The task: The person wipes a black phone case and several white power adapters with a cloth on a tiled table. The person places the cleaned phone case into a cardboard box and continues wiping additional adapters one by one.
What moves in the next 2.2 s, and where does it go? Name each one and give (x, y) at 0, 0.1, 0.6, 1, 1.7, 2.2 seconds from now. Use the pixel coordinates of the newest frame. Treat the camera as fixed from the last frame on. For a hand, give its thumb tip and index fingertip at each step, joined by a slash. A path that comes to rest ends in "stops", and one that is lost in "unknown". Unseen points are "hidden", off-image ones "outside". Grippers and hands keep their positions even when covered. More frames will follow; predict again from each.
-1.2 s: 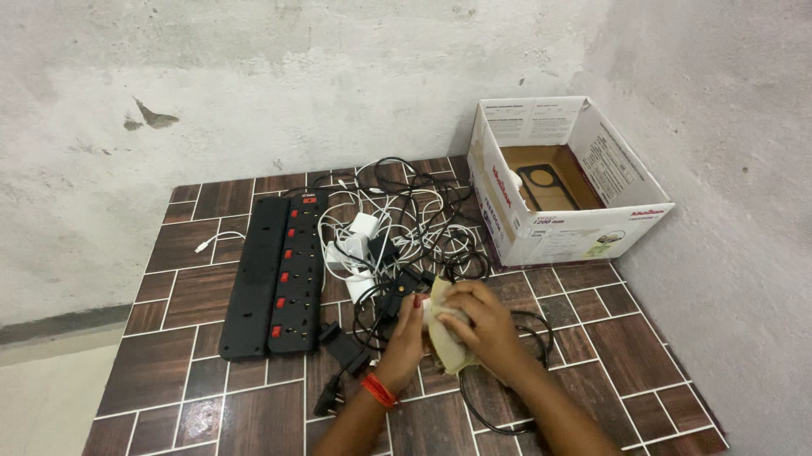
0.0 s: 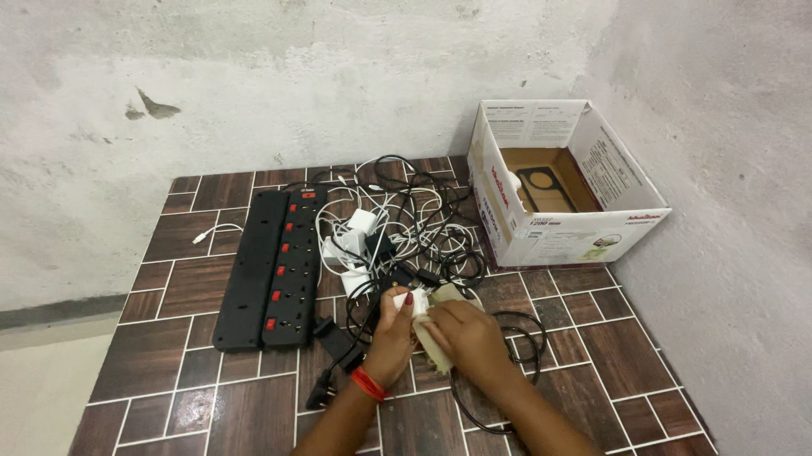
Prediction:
left hand: (407, 300)/(411, 293) (406, 298)/(411, 293) (413, 302)/(432, 297) (407, 295)/(431, 294) (408, 299)/(425, 294) (397, 294)/(438, 297)
right hand: (426, 325)/(432, 315) (431, 320)/(433, 309) (450, 308)/(438, 300) (435, 328)/(423, 296) (425, 331)/(434, 309) (427, 342)/(411, 328)

